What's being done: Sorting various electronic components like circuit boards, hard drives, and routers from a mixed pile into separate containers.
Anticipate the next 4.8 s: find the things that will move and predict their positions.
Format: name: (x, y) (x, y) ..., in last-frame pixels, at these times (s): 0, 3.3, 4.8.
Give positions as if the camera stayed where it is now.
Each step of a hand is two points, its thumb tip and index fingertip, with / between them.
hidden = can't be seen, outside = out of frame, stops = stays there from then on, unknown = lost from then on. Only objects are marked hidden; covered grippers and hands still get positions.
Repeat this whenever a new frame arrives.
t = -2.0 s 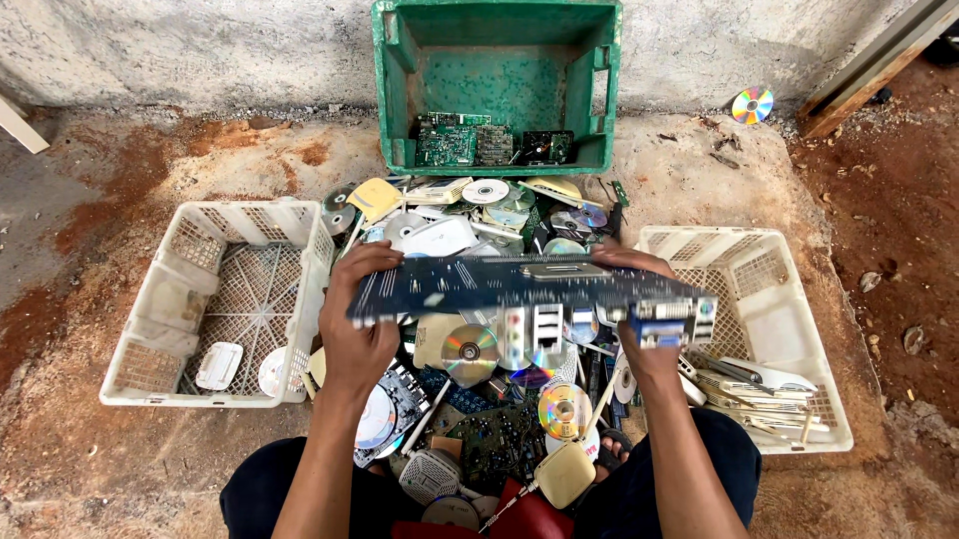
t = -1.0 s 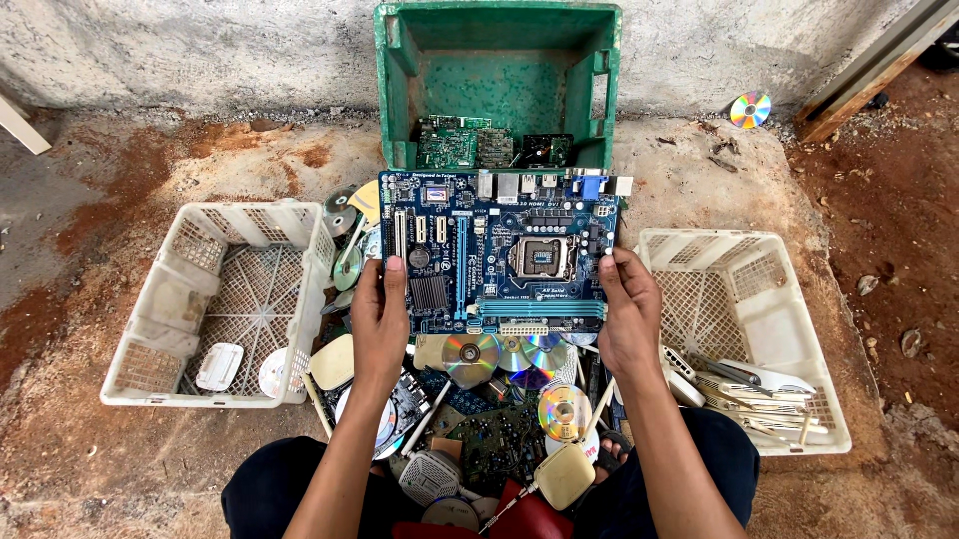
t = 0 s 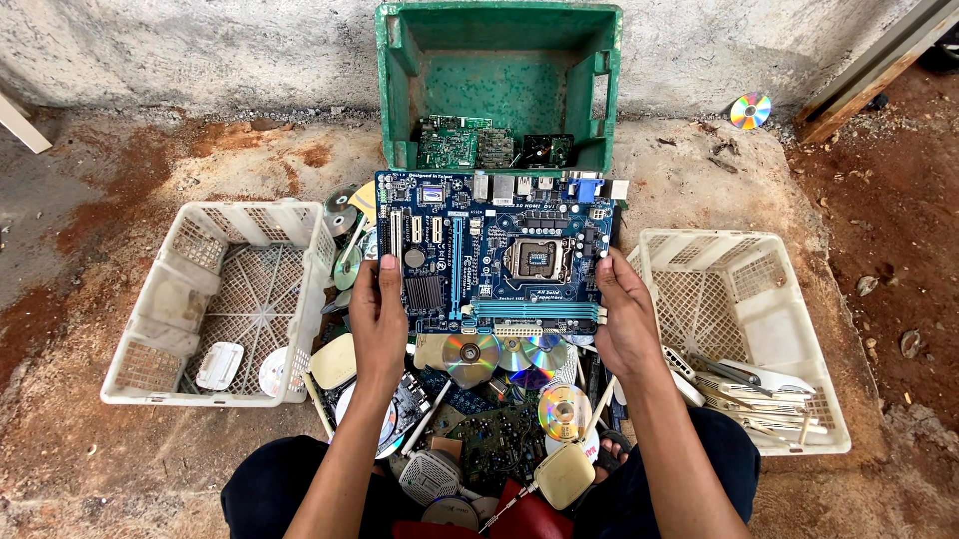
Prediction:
blue motherboard: (496, 253) (463, 141) (463, 141)
white TP-Link router with grey antennas: hidden (485, 316) (491, 260)
right hand: (604, 256)/(597, 237) (513, 183)/(504, 175) (519, 253)/(527, 242)

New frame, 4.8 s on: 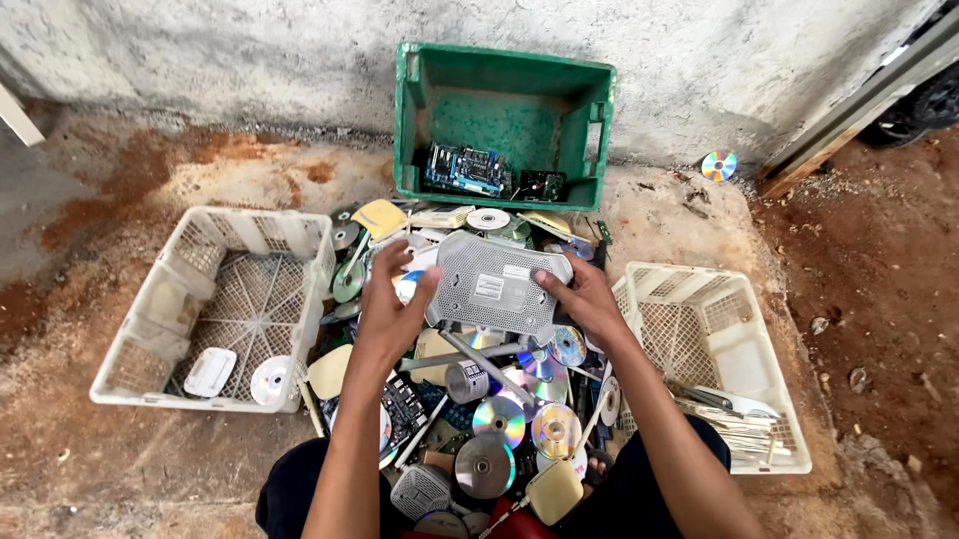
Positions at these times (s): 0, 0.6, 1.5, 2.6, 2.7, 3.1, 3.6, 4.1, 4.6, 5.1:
white TP-Link router with grey antennas: (496, 284) (500, 260) (507, 245) (496, 291) (498, 299) (498, 340) (491, 355) (486, 367) (493, 300) (503, 276)
left hand: (435, 270)/(411, 248) (453, 265)/(457, 256) (458, 262)/(458, 236) (451, 283)/(441, 242) (461, 287)/(449, 242) (494, 301)/(479, 274) (497, 329)/(496, 286) (494, 346)/(493, 296) (496, 313)/(483, 286) (485, 286)/(498, 253)
right hand: (534, 277)/(541, 267) (559, 284)/(555, 263) (570, 270)/(569, 247) (593, 279)/(577, 248) (585, 280)/(575, 251) (548, 292)/(547, 262) (541, 324)/(529, 291) (535, 344)/(535, 322) (548, 315)/(550, 290) (571, 281)/(568, 280)

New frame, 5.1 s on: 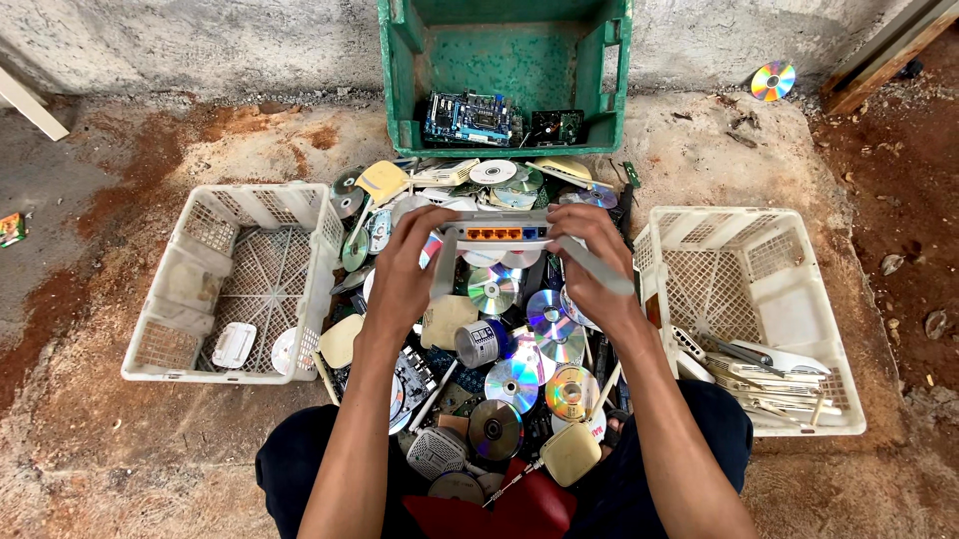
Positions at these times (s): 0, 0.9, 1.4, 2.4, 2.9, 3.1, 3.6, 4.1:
white TP-Link router with grey antennas: (499, 234) (496, 240) (493, 274) (571, 289) (778, 328) (777, 342) (777, 341) (761, 335)
left hand: (458, 250)/(464, 211) (459, 242)/(433, 183) (461, 255)/(445, 190) (517, 310)/(505, 237) (453, 399)/(462, 361) unknown
right hand: (555, 237)/(548, 237) (544, 244)/(570, 183) (536, 263)/(536, 203) (610, 306)/(608, 251) (784, 343)/(801, 327) (792, 357)/(792, 335) (786, 349)/(785, 333) (785, 330)/(788, 318)

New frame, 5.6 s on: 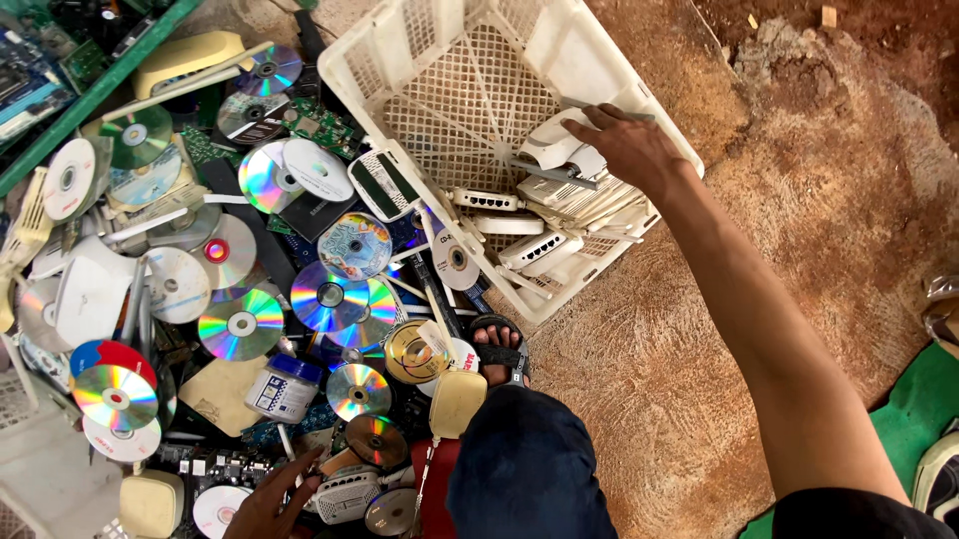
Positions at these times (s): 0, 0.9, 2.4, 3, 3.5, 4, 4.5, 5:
small white vented router: (346, 494) (346, 494) (302, 498) outside outside outside outside outside
left hand: (315, 477)/(321, 447) outside outside outside/(64, 515) outside outside outside outside
right hand: (629, 133)/(562, 120) (315, 292)/(315, 287) (313, 492)/(303, 461) (104, 525)/(85, 502) (157, 430)/(160, 401) (159, 443)/(163, 396) (119, 456)/(125, 425) outside/(14, 521)

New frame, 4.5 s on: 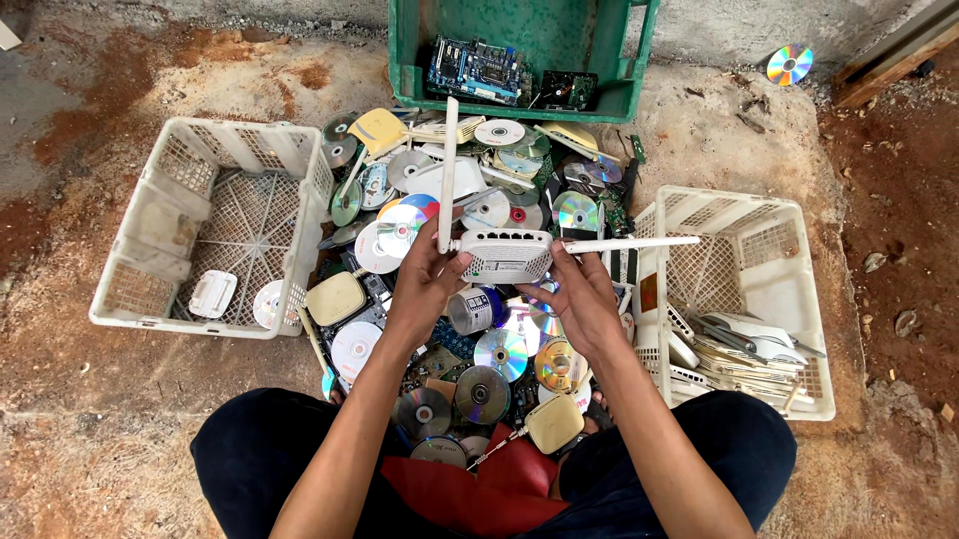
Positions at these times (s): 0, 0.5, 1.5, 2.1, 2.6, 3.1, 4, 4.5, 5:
small white vented router: (503, 256) (514, 238) (515, 247) (511, 263) (511, 272) (659, 316) (692, 314) (678, 316) (678, 316)
left hand: (468, 255)/(458, 207) (469, 249)/(454, 199) (480, 250)/(457, 197) (445, 236)/(468, 223) (452, 235)/(473, 237) (594, 281)/(600, 273) (681, 294)/(678, 290) (671, 298)/(675, 287) (495, 320)/(499, 290)
right hand: (556, 248)/(553, 241) (556, 242)/(561, 230) (557, 252)/(565, 209) (555, 254)/(567, 219) (558, 257)/(568, 232) (744, 344)/(741, 288) (723, 349)/(719, 341) (726, 358)/(723, 343) (722, 294)/(711, 279)

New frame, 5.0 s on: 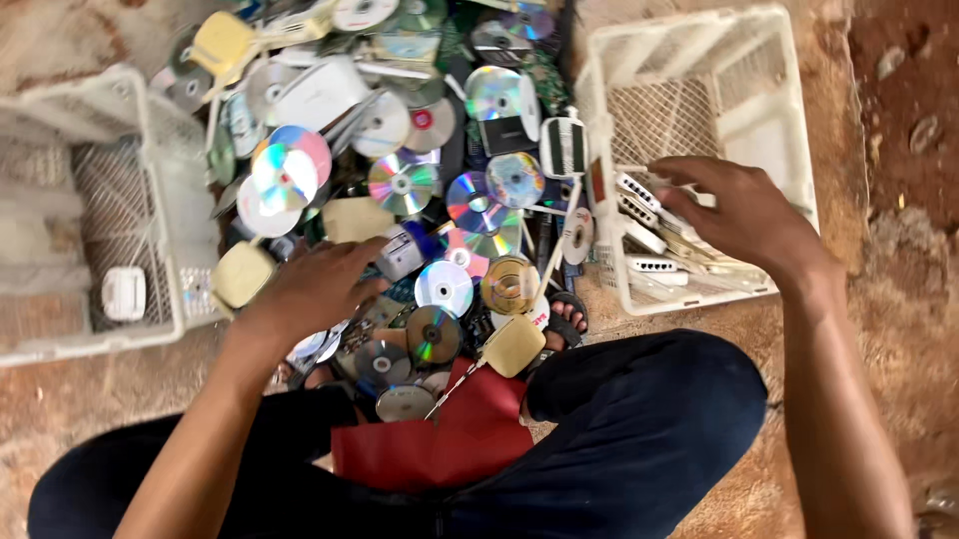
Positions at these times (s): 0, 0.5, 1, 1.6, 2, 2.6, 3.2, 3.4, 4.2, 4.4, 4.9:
yellowed cream router with one antenna: (512, 346) (512, 346) (504, 354) (410, 267) (355, 276) (349, 262) (329, 256) (319, 255) (317, 251) stops
left hand: (388, 281)/(392, 238) (287, 346)/(282, 306) (284, 341)/(284, 296) (356, 333)/(365, 342) (333, 267)/(332, 237) (325, 253)/(340, 245) (302, 239)/(321, 229) (298, 240)/(311, 217) (297, 242)/(302, 210) (293, 243)/(301, 214) (300, 249)/(290, 207)
right hand: (657, 190)/(647, 167) (478, 232)/(491, 234) (499, 319)/(550, 307) (430, 217)/(478, 218) (444, 226)/(455, 202) (433, 227)/(433, 210) (407, 224)/(409, 193) (405, 225)/(407, 182) (410, 224)/(406, 174) stops

